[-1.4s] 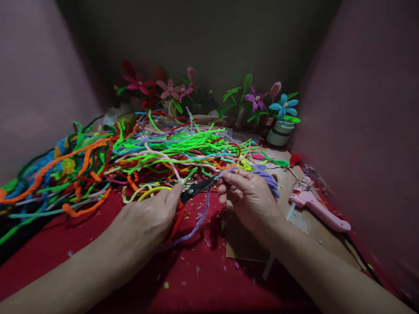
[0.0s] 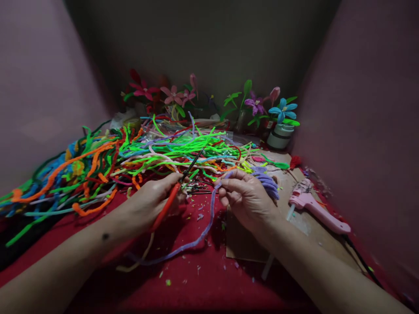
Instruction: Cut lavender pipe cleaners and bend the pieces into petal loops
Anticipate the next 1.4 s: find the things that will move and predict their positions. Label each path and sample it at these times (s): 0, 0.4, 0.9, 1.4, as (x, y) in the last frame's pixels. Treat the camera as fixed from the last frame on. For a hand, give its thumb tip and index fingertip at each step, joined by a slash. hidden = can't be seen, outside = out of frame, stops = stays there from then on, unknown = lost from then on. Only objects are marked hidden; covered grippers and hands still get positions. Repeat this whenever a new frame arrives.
red-handled scissors: (178, 186) (193, 186) (197, 185) (190, 175)
long lavender pipe cleaner: (200, 239) (206, 249) (197, 239) (191, 238)
left hand: (187, 196)/(188, 189) (215, 200)/(212, 194) (217, 203)/(215, 183) (211, 181)/(205, 180)
right hand: (221, 183)/(227, 182) (213, 188)/(221, 184) (216, 185)/(219, 177) (198, 201)/(197, 209)

